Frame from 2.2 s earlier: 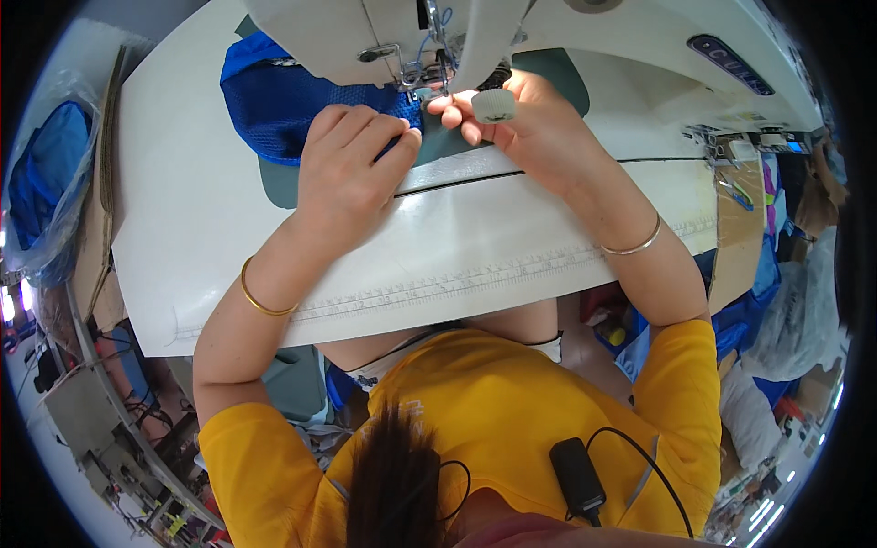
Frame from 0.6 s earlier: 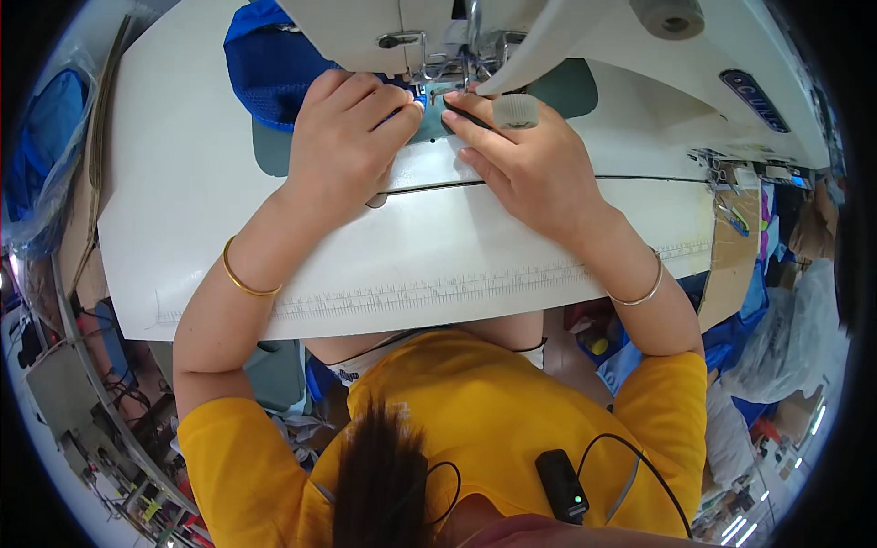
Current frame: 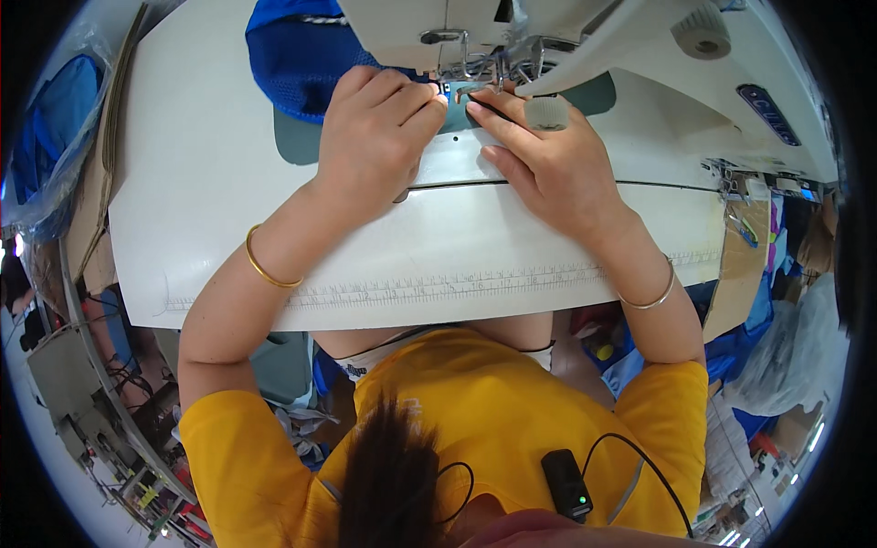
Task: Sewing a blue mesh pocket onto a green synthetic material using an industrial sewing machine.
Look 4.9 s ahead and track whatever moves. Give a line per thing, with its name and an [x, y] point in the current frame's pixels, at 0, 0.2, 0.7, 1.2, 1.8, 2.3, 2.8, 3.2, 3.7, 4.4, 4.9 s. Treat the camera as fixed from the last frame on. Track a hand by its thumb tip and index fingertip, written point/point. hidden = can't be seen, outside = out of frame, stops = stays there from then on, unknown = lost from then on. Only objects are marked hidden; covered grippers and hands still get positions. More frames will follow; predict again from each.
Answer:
blue mesh pocket: [308, 63] [303, 61] [298, 73] [373, 95] [363, 190] [364, 193] [381, 214] [378, 208] [380, 226] [384, 243] [385, 243]
green synthetic fabric panel: [456, 116] [456, 117] [460, 112] [439, 110] [353, 145] [277, 82] [290, 80] stops
left hand: [425, 121]/[440, 107] [425, 120]/[437, 106] [436, 129]/[442, 106] [378, 72]/[384, 55] [410, 116]/[390, 82] [407, 91]/[396, 84] [429, 100]/[426, 83] [422, 101]/[413, 96] [431, 140]/[441, 118] [432, 156]/[443, 121] [430, 151]/[442, 116]
right hand: [489, 151]/[492, 131] [491, 151]/[499, 131] [488, 147]/[489, 106] [481, 145]/[477, 99] [484, 118]/[489, 121] [447, 139]/[445, 152] [458, 125]/[443, 153] [438, 133]/[445, 161] [440, 133]/[444, 166] [459, 215]/[471, 167] [460, 206]/[472, 160]

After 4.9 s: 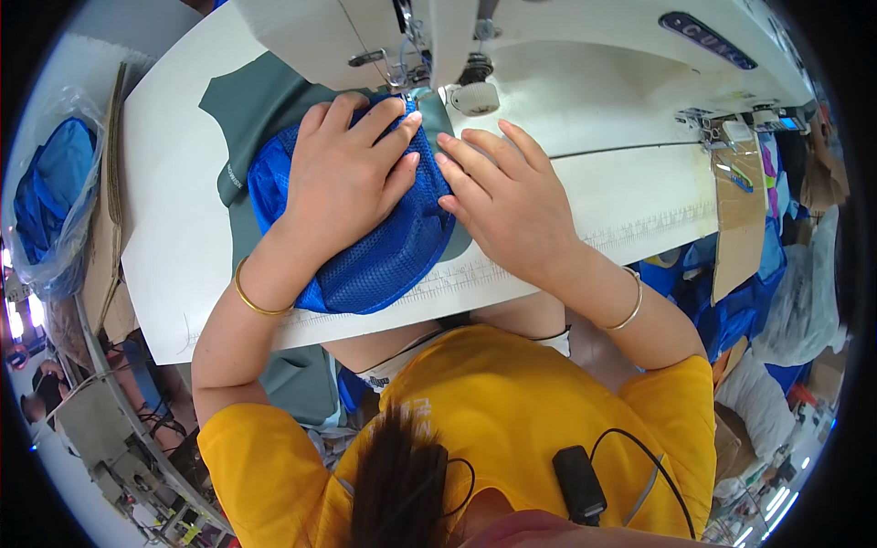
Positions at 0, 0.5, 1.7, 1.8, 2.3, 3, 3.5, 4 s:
blue mesh pocket: [381, 249] [356, 167] [347, 138] [347, 137] [353, 158] [343, 157] stops
green synthetic fabric panel: [271, 116] [302, 111] [323, 147] [326, 146] [334, 157] [327, 164] [334, 173] [334, 173]
left hand: [408, 157]/[412, 123] [375, 268]/[390, 227] [349, 204]/[365, 157] [357, 209]/[378, 165] [362, 221]/[385, 196] [351, 213]/[357, 185] [382, 219]/[375, 194] [369, 214]/[374, 188]
right hand: [445, 203]/[447, 159] [465, 190]/[448, 151] [421, 298]/[432, 264] [425, 291]/[421, 240] [463, 269]/[454, 230] [476, 247]/[463, 227] [407, 218]/[376, 183] [400, 222]/[383, 183]

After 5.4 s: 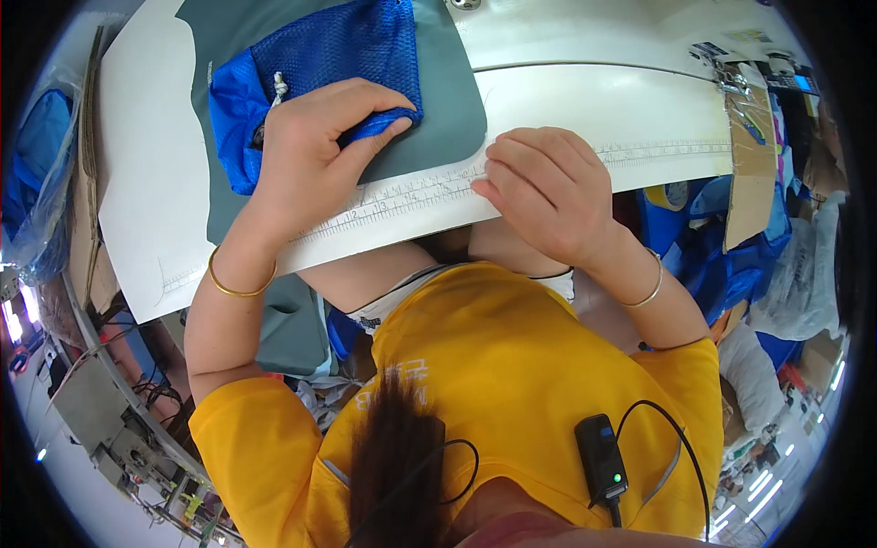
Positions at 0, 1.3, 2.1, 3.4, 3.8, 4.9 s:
blue mesh pocket: [318, 66] [335, 85] [338, 80] [305, 99] [308, 99] [303, 48]
green synthetic fabric panel: [329, 89] [332, 81] [328, 76] [298, 73] [299, 74] [287, 40]
left hand: [398, 127]/[402, 109] [407, 178]/[426, 144] [413, 183]/[443, 146] [417, 98]/[420, 40] [412, 94]/[415, 37] [398, 72]/[409, 40]
right hand: [485, 188]/[491, 166] [474, 197]/[468, 162] [471, 175]/[455, 135] [468, 189]/[452, 137] [460, 182]/[442, 130] [447, 143]/[437, 91]

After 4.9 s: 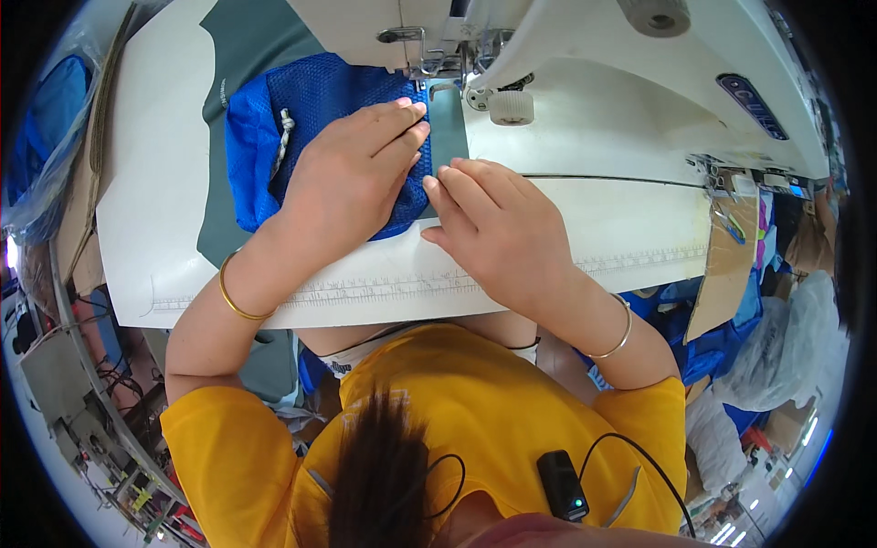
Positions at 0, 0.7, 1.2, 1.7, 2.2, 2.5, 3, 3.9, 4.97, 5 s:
blue mesh pocket: [322, 116] [309, 103] [312, 109] [312, 110] [308, 108] [314, 105] [309, 100] [295, 90] stops
green synthetic fabric panel: [308, 103] [298, 95] [301, 102] [304, 100] [301, 100] [305, 99] [289, 92] [272, 87] [263, 82] [264, 82]
left hand: [406, 159]/[422, 129] [407, 172]/[415, 145] [383, 179]/[411, 141] [389, 175]/[410, 147] [392, 173]/[412, 150] [399, 174]/[420, 148] [398, 170]/[416, 144] [404, 120]/[404, 104] [402, 139]/[412, 113] [402, 138]/[412, 112]
right hand: [439, 235]/[438, 187] [435, 188]/[444, 159] [436, 184]/[448, 164] [439, 200]/[448, 170] [439, 206]/[446, 179] [445, 206]/[447, 175] [448, 196]/[450, 167] [441, 156]/[457, 148] [444, 157]/[452, 137] [444, 156]/[452, 136]

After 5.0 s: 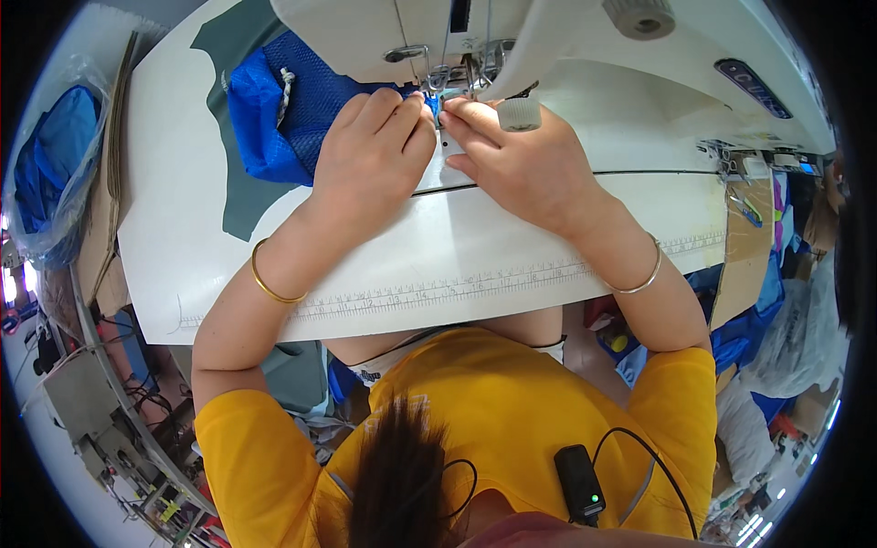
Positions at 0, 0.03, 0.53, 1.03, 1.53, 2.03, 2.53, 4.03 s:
blue mesh pocket: [302, 110] [302, 110] [305, 107] [305, 101] [305, 102] [309, 100] [297, 103] [326, 102]
green synthetic fabric panel: [274, 103] [275, 103] [277, 106] [274, 102] [275, 102] [279, 101] [254, 109] hidden
left hand: [415, 148]/[423, 122] [415, 147]/[423, 121] [417, 149]/[420, 124] [414, 146]/[422, 121] [411, 143]/[423, 116] [420, 147]/[427, 117] [407, 120]/[418, 104] [331, 76]/[343, 34]
right hand: [458, 162]/[463, 142] [458, 162]/[463, 141] [457, 163]/[469, 145] [461, 161]/[461, 134] [459, 166]/[463, 139] [464, 160]/[461, 129] [451, 154]/[464, 134] [368, 125]/[388, 108]

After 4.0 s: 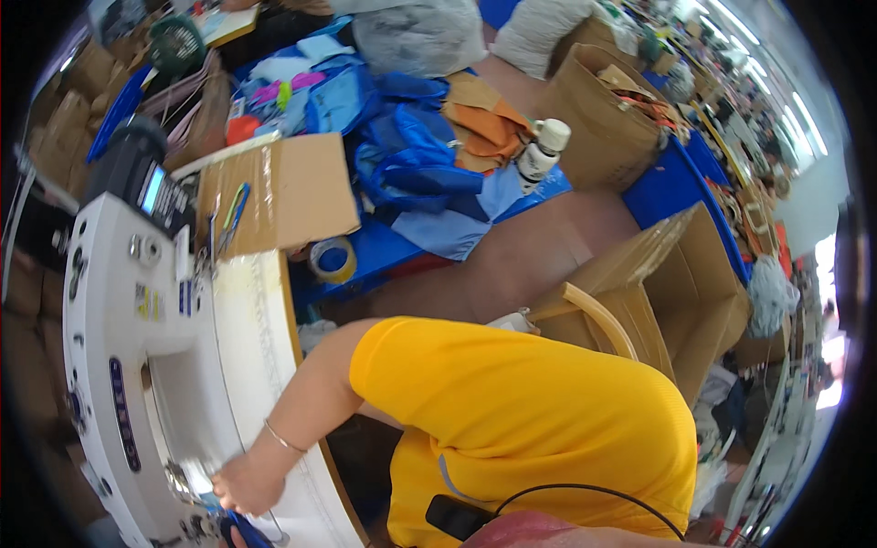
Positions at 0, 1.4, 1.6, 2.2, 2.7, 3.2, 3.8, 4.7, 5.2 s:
blue mesh pocket: [249, 532] [296, 513] [309, 520] [299, 520] [301, 521] [303, 523] [303, 523] [294, 532] [296, 533]
left hand: [232, 528]/[205, 517] [246, 507]/[248, 511] [252, 508]/[251, 509] [237, 502]/[233, 501] [256, 510]/[243, 501] [266, 508]/[241, 494] [267, 509]/[243, 500] [264, 516]/[244, 500] [262, 515]/[242, 499]
right hand: [259, 514]/[249, 499] [242, 487]/[248, 483] [262, 492]/[279, 490] [256, 498]/[271, 493] [263, 500]/[275, 496] [303, 483]/[281, 484] [258, 475]/[244, 480] [259, 480]/[248, 481] [366, 510]/[336, 515]

